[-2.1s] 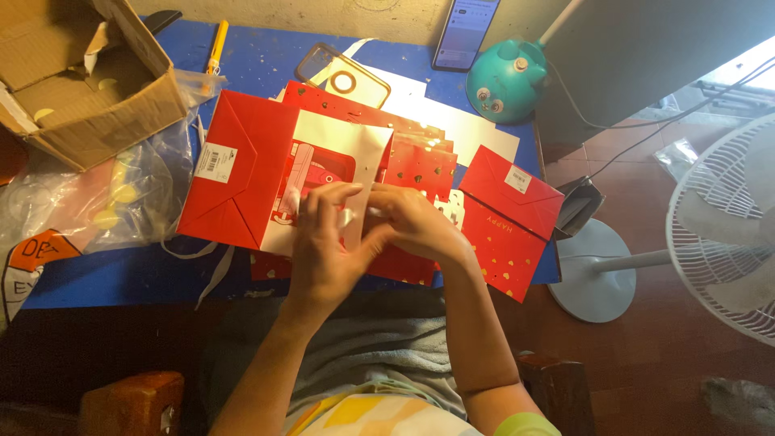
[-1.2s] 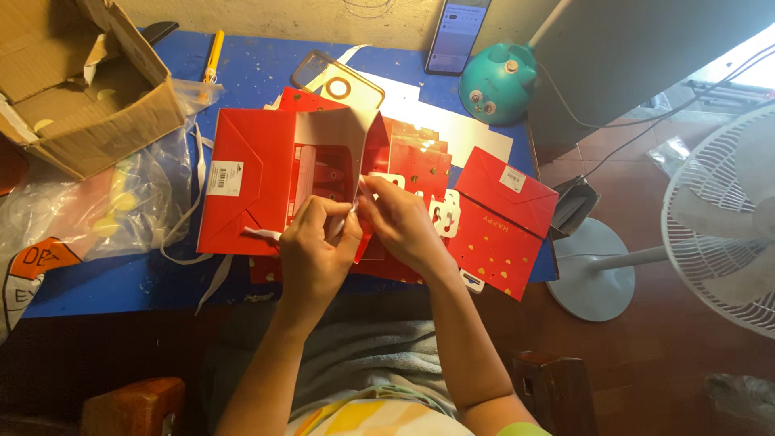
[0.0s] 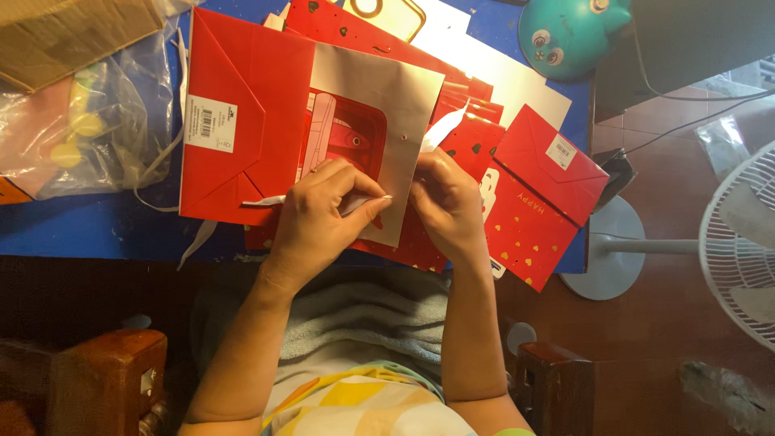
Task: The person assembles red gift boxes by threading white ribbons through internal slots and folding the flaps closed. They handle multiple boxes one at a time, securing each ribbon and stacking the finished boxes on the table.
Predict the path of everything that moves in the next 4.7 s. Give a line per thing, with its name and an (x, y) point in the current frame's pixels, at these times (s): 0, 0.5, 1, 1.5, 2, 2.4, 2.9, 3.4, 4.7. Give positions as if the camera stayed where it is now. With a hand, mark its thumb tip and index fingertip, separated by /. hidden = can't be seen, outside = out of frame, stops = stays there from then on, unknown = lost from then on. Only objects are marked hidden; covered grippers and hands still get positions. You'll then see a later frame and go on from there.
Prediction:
red and white gift bag: (305, 131) (306, 131) (306, 127) (306, 127) (305, 136) (306, 137) (306, 137) (306, 136) (280, 146)
white ribbon: (276, 200) (326, 203) (276, 187) (331, 197) (326, 198) (333, 193) (348, 200) (332, 188) (317, 238)
white ribbon: (442, 130) (430, 155) (426, 148) (423, 152) hidden hidden hidden hidden hidden
left hand: (387, 202)/(374, 195) (357, 199)/(349, 197) (380, 193)/(372, 187) (372, 204)/(364, 181) (371, 190)/(362, 182) (372, 198)/(365, 193) (386, 205)/(376, 199) (370, 189)/(362, 188) (372, 235)/(370, 222)
right hand: (406, 182)/(400, 170) (390, 206)/(389, 193) (391, 195)/(394, 184) (390, 191)/(393, 183) (388, 203)/(392, 193) (397, 198)/(393, 183) (398, 196)/(397, 187) (398, 208)/(393, 197) (395, 225)/(404, 200)

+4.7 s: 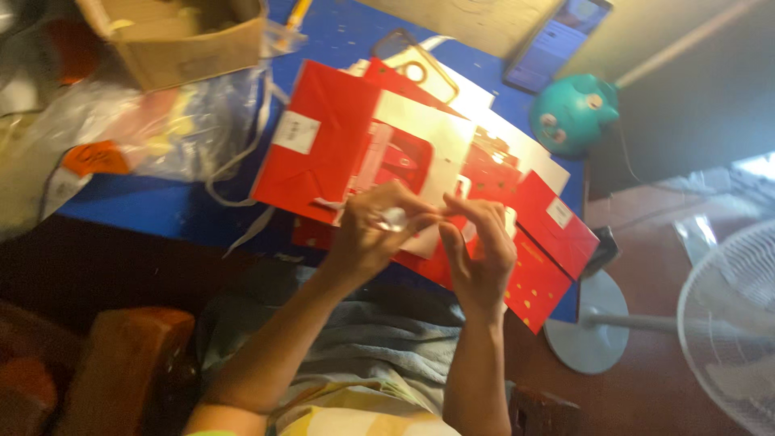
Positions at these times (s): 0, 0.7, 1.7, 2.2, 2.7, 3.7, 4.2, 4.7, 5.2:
red and white gift bag: (363, 155) (324, 174) (380, 159) (408, 157) (451, 192) (447, 193) (455, 170) (496, 153) (497, 157)
white ribbon: (390, 219) (207, 203) hidden hidden hidden hidden hidden hidden hidden
white cardboard insert: hidden hidden hidden hidden hidden hidden outside (586, 218) (575, 185)
left hand: (433, 222)/(431, 213) (184, 173)/(181, 163) (480, 226)/(461, 156) (444, 196)/(443, 185) (484, 161)/(485, 157) (477, 138)/(510, 124) (474, 147)/(481, 132) (486, 262)/(478, 240) (589, 345)/(600, 327)
right hand: (445, 222)/(454, 204) (311, 46)/(300, 36) (524, 206)/(526, 174) (476, 237)/(468, 223) (395, 179)/(397, 178) (424, 141)/(413, 118) outside (586, 242)/(581, 239) (586, 208)/(571, 204)

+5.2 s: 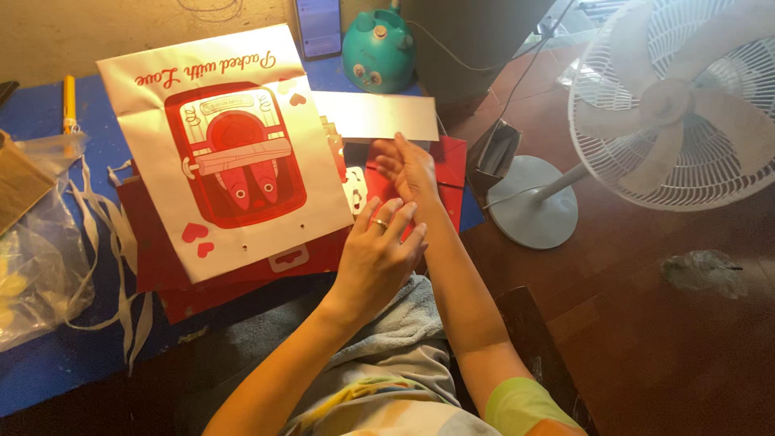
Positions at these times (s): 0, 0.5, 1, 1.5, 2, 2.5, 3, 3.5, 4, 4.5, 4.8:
red and white gift bag: (228, 148) (226, 153) (253, 172) (329, 166) (415, 183) (402, 183) stops
red Valentine's Day gift bag with hearts: (218, 272) (218, 272) (218, 272) (218, 272) (218, 272) (233, 201) (209, 199) (183, 201) (182, 208) (182, 198) (181, 232)
white ribbon: hidden hidden hidden hidden (320, 201) (314, 191) (292, 200) (245, 210) (251, 208) (251, 224) (252, 233)
left hand: (425, 246)/(420, 226) (144, 121)/(89, 92) (155, 150)/(72, 77) (259, 149)/(235, 107) (417, 235)/(421, 207) (330, 195)/(306, 192) (288, 188)/(284, 196) (225, 198)/(228, 202) (241, 202)/(239, 204) (248, 211)/(243, 218) (239, 215)/(236, 223)
right hand: (397, 130)/(387, 133) (336, 85)/(323, 79) (307, 124)/(301, 70) (387, 112)/(380, 89) (456, 166)/(458, 148) (378, 178)/(382, 155) (323, 189)/(309, 174) (251, 206)/(241, 161) (255, 189)/(261, 177) (269, 196)/(268, 196) (263, 215)/(262, 204)

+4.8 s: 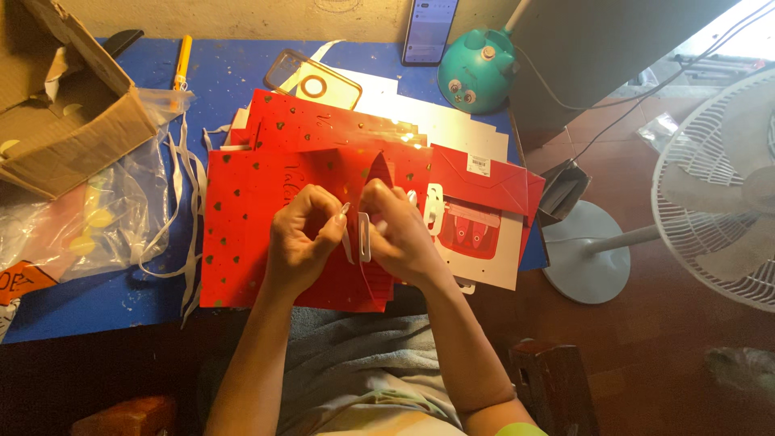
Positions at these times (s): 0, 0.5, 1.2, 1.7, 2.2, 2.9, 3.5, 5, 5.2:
red Valentine's Day gift bag with hearts: (294, 228) (292, 220) stops
white ribbon: (346, 237) (344, 226) (356, 223) (350, 229) (349, 223) (339, 219) (334, 218) stops
left hand: (340, 218)/(335, 224) (336, 209)/(333, 216) (354, 214)/(344, 206) (353, 204)/(352, 196) (351, 199)/(349, 194) (353, 204)/(349, 183) (338, 191)/(337, 186) (351, 194)/(347, 192) (359, 206)/(355, 190)
right hand: (360, 222)/(363, 212) (391, 185)/(379, 182) (396, 211)/(389, 195) (374, 201)/(376, 172) (369, 207)/(371, 195) stops

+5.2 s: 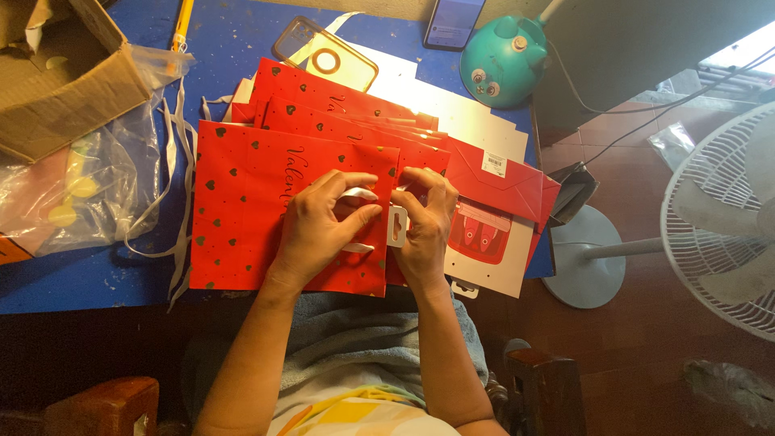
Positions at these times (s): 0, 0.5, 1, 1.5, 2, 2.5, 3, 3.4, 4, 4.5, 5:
red Valentine's Day gift bag with hearts: (293, 210) (294, 210) (292, 210) (292, 210) (292, 208) (290, 207) (283, 211) (277, 218) (271, 170) stops
white ribbon: (343, 218) (342, 213) (337, 206) (331, 203) (339, 209) (306, 219) (245, 243) (253, 243) (255, 201) (258, 206) (259, 215)
left hand: (375, 208)/(371, 190) (373, 200)/(365, 189) (366, 194)/(360, 194) (365, 195)/(358, 190) (367, 202)/(363, 197) (323, 180)/(313, 178) (181, 199)/(181, 201) (373, 260)/(356, 206) (348, 218)/(344, 207) (358, 233)/(344, 226) (346, 233)/(337, 229)
right hand: (387, 211)/(387, 197) (390, 213)/(388, 195) (381, 211)/(385, 197) (382, 208)/(388, 195) (382, 209)/(387, 198) (384, 208)/(391, 195) (377, 210)/(383, 197) (384, 219)/(380, 198) (359, 219)/(366, 200) (365, 218)/(370, 209) (366, 209)/(366, 206)

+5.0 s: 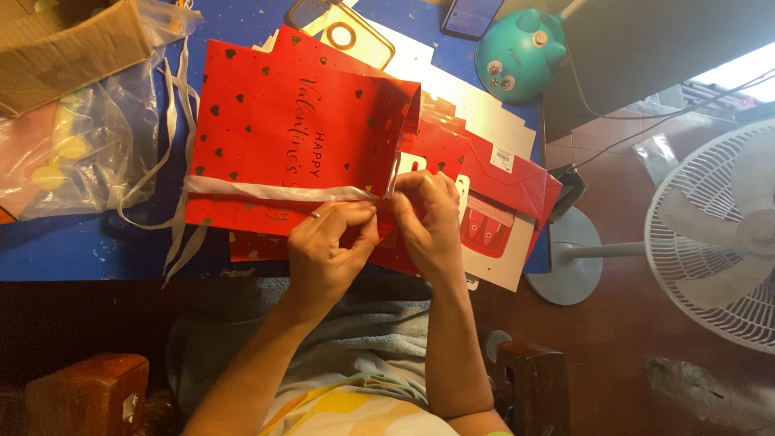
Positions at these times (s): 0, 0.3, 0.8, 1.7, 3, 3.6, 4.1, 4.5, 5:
red Valentine's Day gift bag with hearts: (298, 145) (300, 143) (303, 144) (306, 139) (307, 143) (309, 144) stops
left hand: (375, 218)/(368, 213) (374, 212)/(367, 211) (375, 219)/(370, 214) (374, 203)/(372, 183) (378, 203)/(376, 191) stops
right hand: (394, 195)/(394, 191) (393, 200)/(394, 194) (391, 210)/(396, 197) (395, 206)/(395, 179) (402, 208)/(407, 193) (400, 212)/(393, 191) (411, 214)/(403, 194) (400, 219)/(397, 194) (401, 210)/(398, 190)

